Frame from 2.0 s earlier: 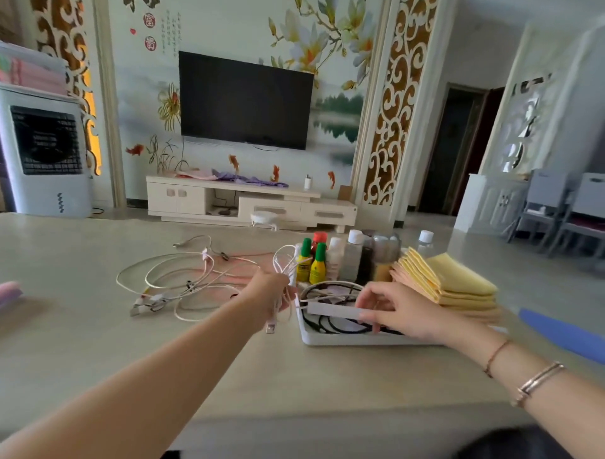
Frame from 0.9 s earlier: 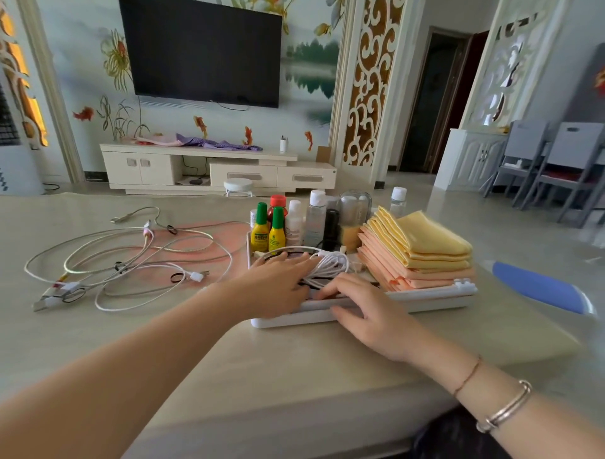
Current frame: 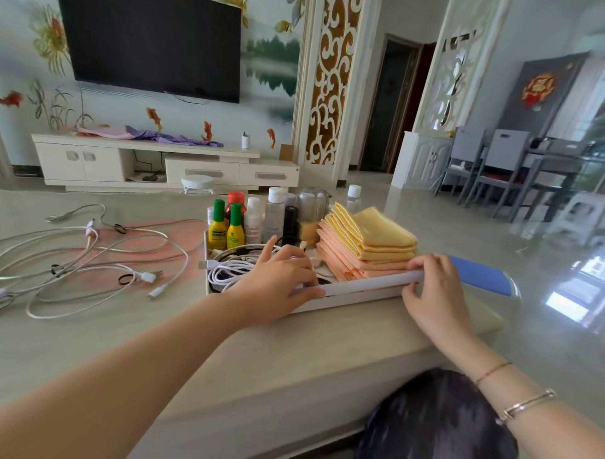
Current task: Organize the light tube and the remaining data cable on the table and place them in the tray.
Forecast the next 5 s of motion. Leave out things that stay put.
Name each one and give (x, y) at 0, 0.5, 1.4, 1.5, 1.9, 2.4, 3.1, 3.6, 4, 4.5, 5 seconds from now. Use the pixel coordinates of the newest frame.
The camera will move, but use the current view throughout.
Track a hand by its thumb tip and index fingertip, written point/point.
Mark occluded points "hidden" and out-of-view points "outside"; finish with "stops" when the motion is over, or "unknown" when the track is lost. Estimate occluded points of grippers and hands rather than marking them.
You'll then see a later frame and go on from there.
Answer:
white light tube: (342, 287) (346, 286) (339, 292) (340, 291) (334, 290) (329, 290) (328, 290) (329, 296) stops
left hand: (325, 288)/(317, 288) (323, 288)/(316, 291) (344, 288)/(359, 273) (347, 289)/(358, 278) (338, 286)/(350, 277) (332, 287)/(342, 280) (321, 282)/(337, 279) (209, 223)/(236, 224) outside/(34, 244) (44, 286)/(42, 276) (15, 292)/outside
right hand: (413, 288)/(409, 273) (370, 291)/(360, 274) (404, 295)/(391, 285) (398, 291)/(386, 285) (386, 290)/(380, 276) (392, 289)/(378, 280) (394, 284)/(383, 280) (308, 253)/(300, 266) (135, 258)/(126, 259) (103, 259)/(96, 258) (76, 232)/(93, 230)

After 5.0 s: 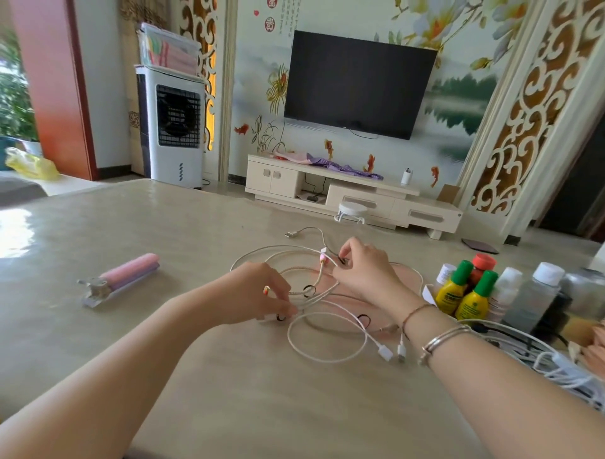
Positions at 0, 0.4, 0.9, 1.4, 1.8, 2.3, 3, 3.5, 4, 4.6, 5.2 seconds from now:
short white USB cable: (327, 333) (327, 333) (330, 322) (391, 275) (392, 271) (396, 272) (531, 289) (499, 329) (519, 330) stops
long white USB cable: (274, 256) (274, 256) (274, 256) (274, 256) (274, 256) (274, 256) (274, 256) (274, 256) (274, 256) (274, 256) (308, 263)
left hand: (299, 308)/(286, 312) (283, 281)/(278, 285) (269, 284)/(281, 277) (313, 285)/(317, 279) (330, 287)/(322, 273) (374, 245)/(389, 271) (547, 283)/(564, 290) (530, 344)/(548, 322) (398, 289)/(426, 282) (326, 301)/(332, 286) (304, 260)/(306, 265)
right hand: (332, 261)/(340, 261) (344, 300)/(346, 301) (345, 309)/(342, 311) (418, 250)/(407, 252) (431, 252)/(416, 245) (459, 263)/(442, 251) outside outside/(575, 326) (508, 331)/(464, 308) (399, 315)/(381, 311) (348, 282)/(353, 279)

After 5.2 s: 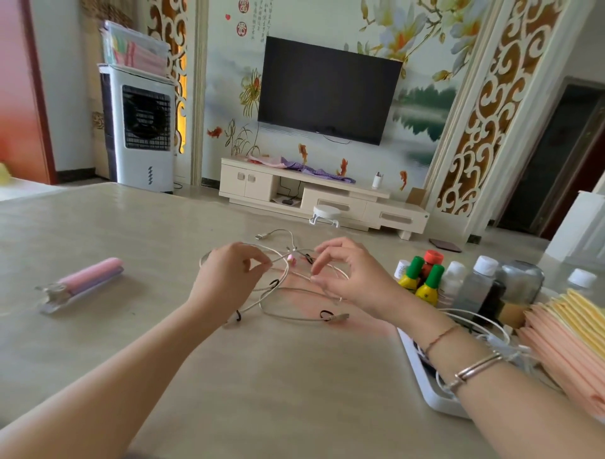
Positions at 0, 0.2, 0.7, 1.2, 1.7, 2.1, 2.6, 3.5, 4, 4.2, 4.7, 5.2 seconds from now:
long white USB cable: (274, 263) (278, 266) (260, 268) (247, 271) (238, 255) (246, 246) (262, 226) (218, 227) (248, 248) (239, 254) (224, 264) (210, 267)
black elastic tie: (237, 316) (237, 316) (237, 316) (237, 316) (237, 316) (237, 316) (237, 316) (237, 316) (237, 316) (237, 316) (237, 316) (236, 297)
left hand: (269, 260)/(271, 264) (269, 257)/(276, 255) (256, 241)/(265, 245) (240, 238)/(248, 238) (231, 230)/(240, 238) (249, 216)/(249, 233) (265, 241)/(256, 226) (221, 203)/(224, 207) (219, 223)/(227, 240) (235, 228)/(243, 247) (234, 230)/(237, 238) (207, 238)/(215, 249)
right hand: (309, 278)/(313, 275) (276, 283)/(285, 281) (260, 257)/(279, 253) (270, 270)/(272, 272) (277, 252)/(277, 228) (269, 224)/(268, 229) (268, 211)/(277, 214) (302, 237)/(304, 223) (296, 214)/(293, 200) (272, 228)/(271, 218) (240, 257)/(241, 263) (242, 295)/(240, 294)

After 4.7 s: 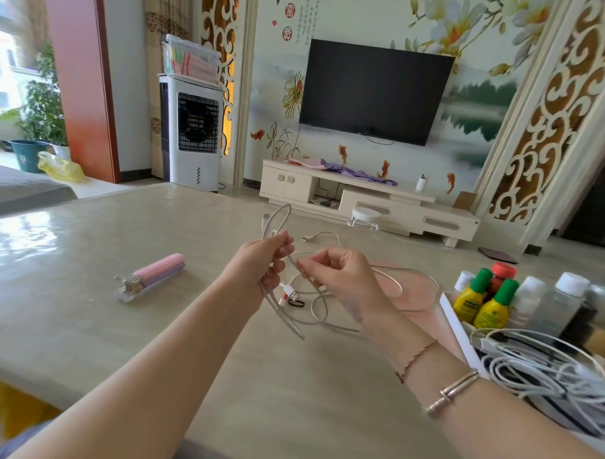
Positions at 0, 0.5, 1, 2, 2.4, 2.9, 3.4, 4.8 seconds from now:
long white USB cable: (276, 265) (261, 267) (262, 250) (306, 277) (310, 280) (314, 284) (305, 281) (315, 320)
black elastic tie: (296, 303) (291, 299) (342, 251) (337, 245) (343, 247) (340, 271) hidden (350, 310)
left hand: (291, 232)/(294, 240) (263, 240)/(272, 250) (282, 216)/(296, 225) (337, 275)/(316, 258) (315, 256)/(324, 270) (335, 264)/(333, 271) (315, 258)/(311, 264) (347, 317)/(337, 310)
right hand: (298, 260)/(299, 266) (295, 298)/(293, 297) (342, 259)/(343, 254) (330, 252)/(330, 250) (335, 250)/(338, 252) (336, 273)/(335, 269) (365, 281)/(366, 284) (340, 307)/(343, 308)

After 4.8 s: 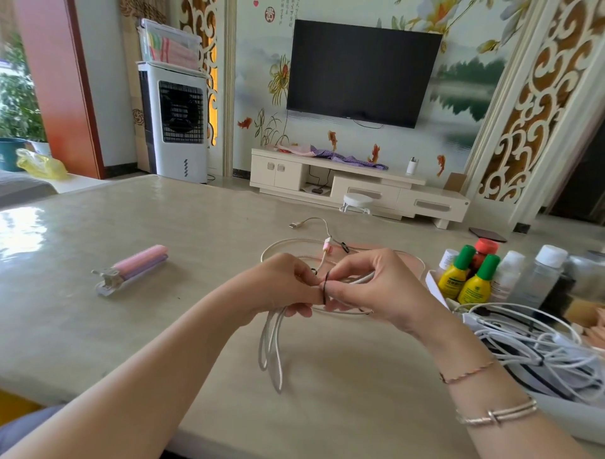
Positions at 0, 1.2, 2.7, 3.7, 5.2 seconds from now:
long white USB cable: (298, 303) (317, 265) (590, 298) (521, 325) hidden
gray-beige data cable: (340, 312) (340, 312) (340, 312) (340, 312) (334, 254)
black elastic tie: (325, 289) (321, 255) (581, 295) hidden hidden
left hand: (331, 298)/(321, 293) (315, 238)/(317, 247) (558, 287)/(552, 281) (436, 250)/(449, 271) (339, 261)/(336, 244)
right hand: (322, 289)/(324, 289) (347, 249)/(347, 246) outside (529, 274)/(517, 284) (347, 247)/(349, 243)

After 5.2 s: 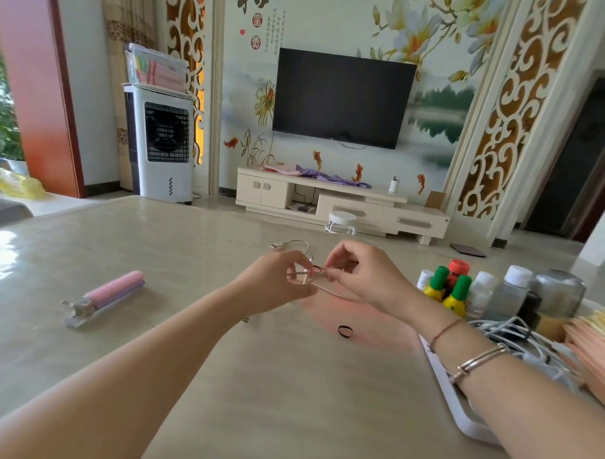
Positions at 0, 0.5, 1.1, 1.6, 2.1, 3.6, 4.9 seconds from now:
gray-beige data cable: (312, 279) (293, 238) (296, 238) (277, 229) (259, 233) (266, 265) (274, 248)
black elastic tie: (306, 267) (306, 267) (306, 267) (306, 267) hidden hidden (299, 233)
left hand: (318, 285)/(315, 268) (284, 243)/(287, 254) (294, 253)/(302, 239) (282, 232)/(291, 235) (272, 217)/(274, 219) (279, 258)/(279, 265) (290, 234)/(290, 242)
right hand: (326, 271)/(327, 268) (345, 228)/(342, 225) (318, 224)/(307, 233) (324, 242)/(316, 237) (297, 266)/(286, 274) (309, 263)/(304, 273) (290, 230)/(298, 233)

